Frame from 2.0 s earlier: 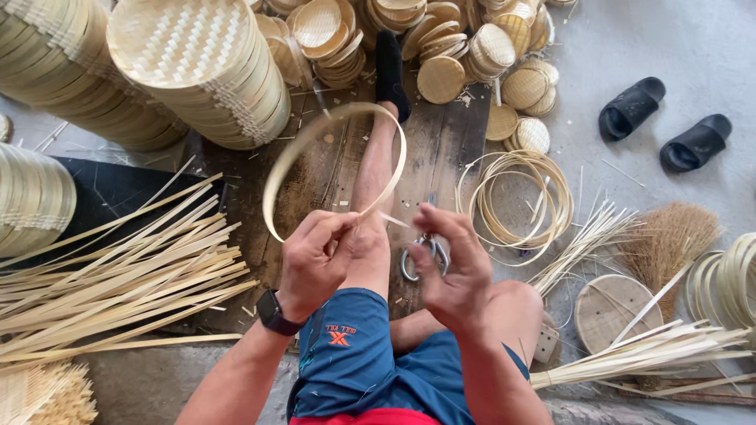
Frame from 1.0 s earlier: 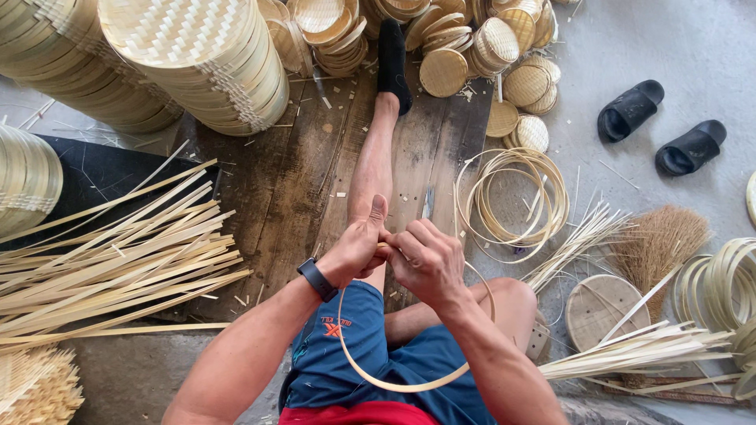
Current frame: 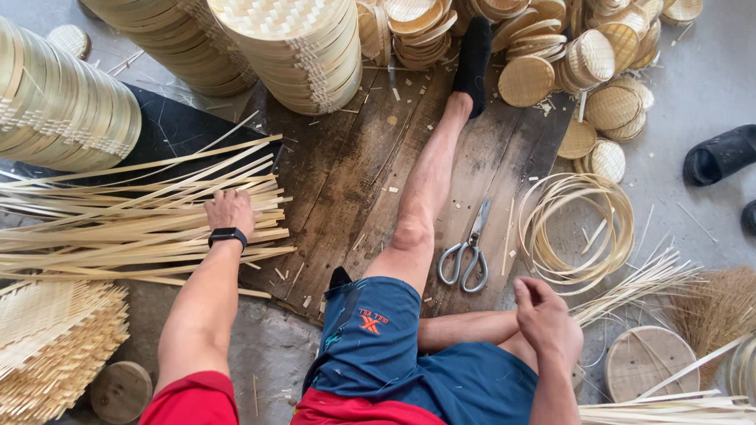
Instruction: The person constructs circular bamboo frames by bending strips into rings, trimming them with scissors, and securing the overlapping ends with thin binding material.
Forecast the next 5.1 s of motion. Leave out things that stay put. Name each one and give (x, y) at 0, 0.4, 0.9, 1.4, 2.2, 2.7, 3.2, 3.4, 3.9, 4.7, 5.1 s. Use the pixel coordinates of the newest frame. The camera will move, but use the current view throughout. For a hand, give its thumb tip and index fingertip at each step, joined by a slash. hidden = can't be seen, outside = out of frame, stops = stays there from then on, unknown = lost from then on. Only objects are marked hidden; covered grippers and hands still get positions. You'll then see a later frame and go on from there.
flat bamboo strip: hidden (184, 215) (484, 255) (487, 281) (420, 257) (421, 257) (477, 280) (530, 293) (525, 238) (526, 263) (524, 267)
thin binding strip: hidden hidden hidden hidden hidden hidden hidden hidden hidden (560, 391) (560, 336)
left hand: (243, 205)/(241, 202) (267, 196)/(266, 198) (367, 242)/(367, 236) (248, 200)/(237, 188) (453, 235)/(437, 247) (451, 244)/(432, 251) (467, 262)/(466, 275) (493, 259)/(496, 275) (476, 222)/(484, 228) (490, 282)/(493, 286) (494, 293)/(501, 290)
right hand: (518, 286)/(521, 283) (456, 281)/(457, 275) (606, 272)/(612, 265) (746, 313)/outside (475, 261)/(459, 245) (475, 258)/(471, 249) (532, 263)/(535, 268) (602, 293)/(590, 287) (567, 405)/(576, 391) (509, 305)/(506, 307) (502, 268)/(508, 268)

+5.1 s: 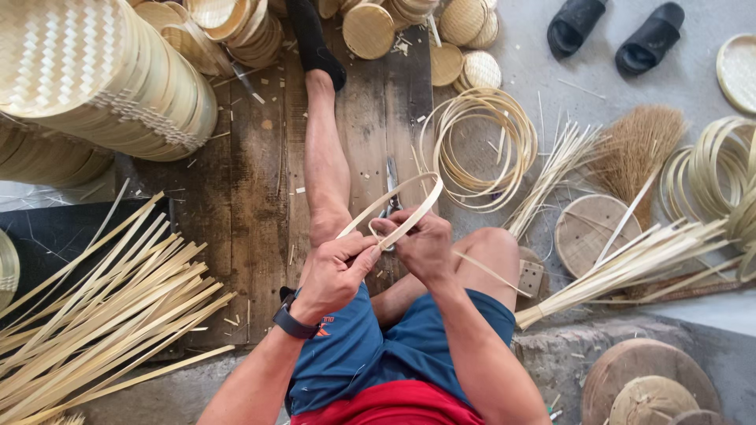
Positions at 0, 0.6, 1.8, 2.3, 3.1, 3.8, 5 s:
flat bamboo strip: (391, 213) (396, 210) (431, 229) (347, 190) (372, 192) (352, 260) (354, 277)
thin binding strip: (455, 254) (388, 247) (379, 231) (343, 289) (322, 268) (341, 227) (194, 221)
left hand: (377, 250)/(384, 243) (360, 227)/(370, 239) (382, 264)/(396, 262) (350, 224)/(352, 231) (344, 238)/(345, 216) (308, 263)/(312, 262) (300, 215)/(298, 221)
right hand: (379, 223)/(387, 219) (400, 241)/(394, 247) (362, 209)/(362, 229) (366, 267)/(363, 263) (356, 250)/(353, 242) (318, 256)/(321, 252) (383, 223)/(379, 213)

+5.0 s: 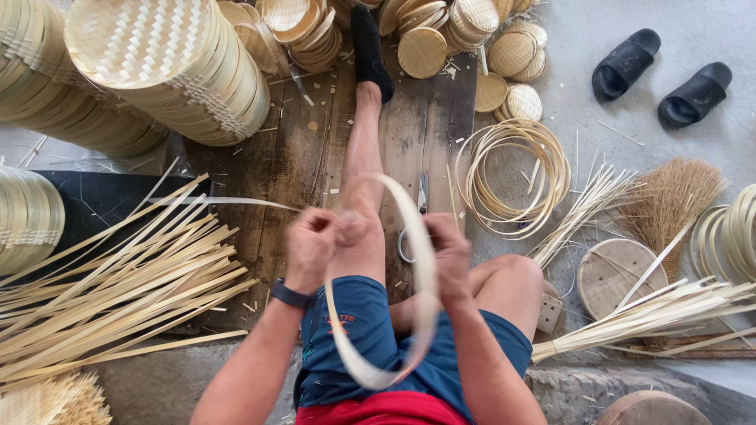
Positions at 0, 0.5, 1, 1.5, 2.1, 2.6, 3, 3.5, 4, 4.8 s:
flat bamboo strip: (380, 281) (407, 222) (397, 202) (297, 153) (396, 300) (414, 318) (499, 200) stops
flat bamboo strip: hidden hidden hidden hidden hidden hidden hidden (205, 280) (472, 249) (362, 270)
thin binding strip: (242, 202) (379, 276) (367, 296) (400, 252) (439, 201) (385, 277) hidden hidden hidden hidden
left hand: (339, 213)/(336, 219) (361, 234)/(364, 220) (357, 232)/(357, 220) (318, 214)/(308, 197) (357, 194)/(375, 226) (394, 199)/(398, 246) (188, 263)/(170, 242) (297, 242)/(298, 235) (287, 276)/(290, 273) (195, 214)/(213, 212)
right hand: (419, 233)/(417, 223) (367, 239)/(373, 262) (364, 326)/(390, 330) (469, 278)/(457, 282) (382, 241)/(386, 225) (402, 240)/(411, 237) (561, 230)/(566, 244) (401, 248)/(404, 231) (663, 231)/(667, 225) (466, 192)/(468, 185)

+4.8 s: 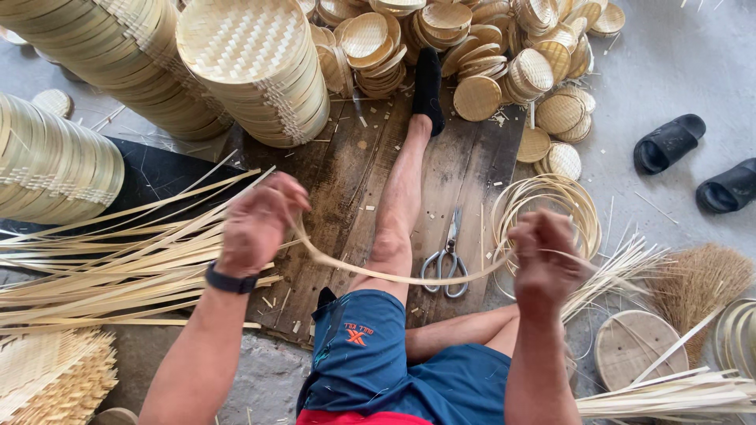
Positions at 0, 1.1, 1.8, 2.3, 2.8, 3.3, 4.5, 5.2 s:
flat bamboo strip: (413, 279) (399, 247) (468, 285) (481, 254) (675, 71) stops
flat bamboo strip: hidden hidden hidden hidden hidden (266, 265) (416, 312) (375, 297)
thin binding strip: hidden hidden (622, 297) hidden hidden hidden hidden (475, 273)
left hand: (273, 197)/(288, 199) (310, 220)/(306, 217) (398, 283)/(399, 287) (357, 279)/(356, 269) (226, 293)/(223, 283) (289, 260)/(288, 256) unknown
right hand: (521, 226)/(525, 220) (609, 284)/(602, 286) (557, 266)/(547, 264) (501, 237)/(492, 236) (521, 237)/(511, 238) (385, 286)/(384, 283) (571, 247)/(587, 232) (396, 299)/(375, 286)

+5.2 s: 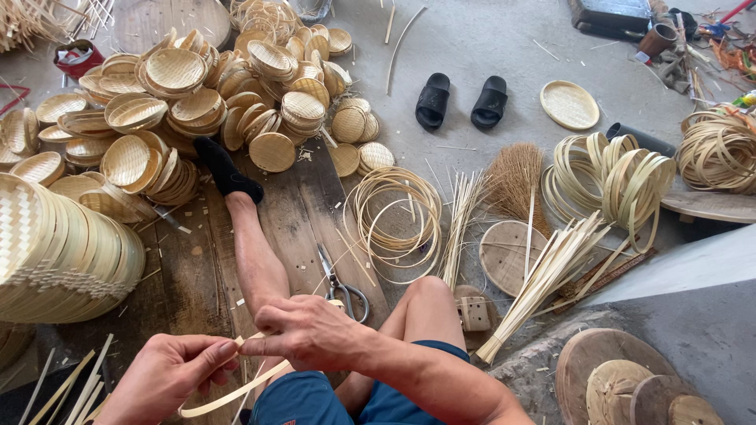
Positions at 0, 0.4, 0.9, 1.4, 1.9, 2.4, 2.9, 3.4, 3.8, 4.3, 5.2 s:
flat bamboo strip: (262, 360) (262, 362) (236, 354) (277, 284) (247, 256) (262, 279) (201, 284) (253, 280) (250, 272) (274, 280) (349, 306)
thin binding strip: (325, 277) (321, 276) (257, 333) (298, 268) (275, 292) (345, 282) (393, 261) (279, 305) (284, 310) (276, 308) (272, 258)
left hand: (230, 345)/(235, 353) (240, 345)/(243, 358) (247, 325)/(254, 343) (202, 299)/(223, 301) (239, 312)/(254, 305) (228, 320)/(244, 316) (135, 335)/(153, 330) (220, 317)/(239, 312) (250, 320)/(261, 315) (274, 322)/(280, 321) (316, 342)/(323, 337)
right hand: (274, 348)/(239, 352) (269, 348)/(250, 349) (273, 323)/(273, 294) (318, 286)/(317, 288) (298, 302)/(296, 293) (411, 225)/(402, 235) (432, 234)/(415, 246) (294, 311)/(293, 308) (302, 309)/(306, 310) (270, 298)/(279, 291) (278, 289)/(290, 303)

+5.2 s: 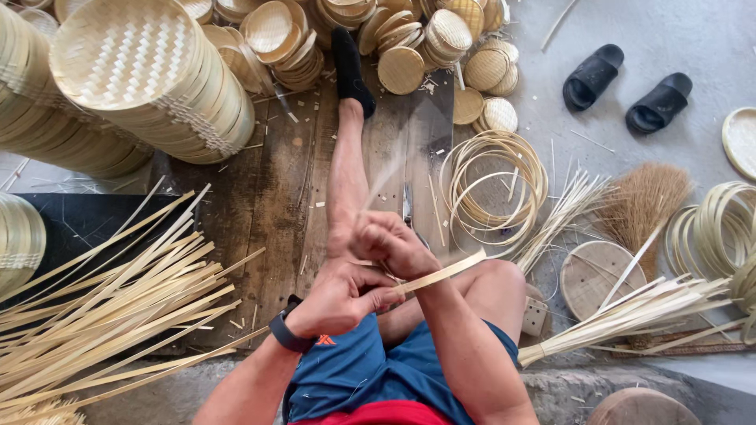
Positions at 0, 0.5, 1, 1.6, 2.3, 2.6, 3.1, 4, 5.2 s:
flat bamboo strip: (435, 274) (358, 217) (421, 242) (401, 229) (377, 209) (386, 228) (381, 322) (340, 318) (330, 178)
thin binding strip: (378, 195) (352, 271) (369, 245) (388, 253) (371, 242) (358, 236) (299, 253) (306, 238) (343, 326)
left hand: (391, 293)/(398, 291) (364, 254)/(369, 249) (382, 280)/(392, 278) (378, 280)/(385, 286) (351, 254)/(350, 233) (337, 254)/(330, 238) (333, 260)/(338, 260) (344, 239)/(343, 251) (338, 247)/(336, 232)
right hand: (373, 228)/(377, 245) (369, 276)/(370, 269) (375, 234)/(373, 242) (379, 245)/(383, 249) (361, 258)/(356, 254) (339, 242)/(325, 246) (335, 273)/(336, 270) (362, 259)/(363, 254) (346, 327)/(368, 333)

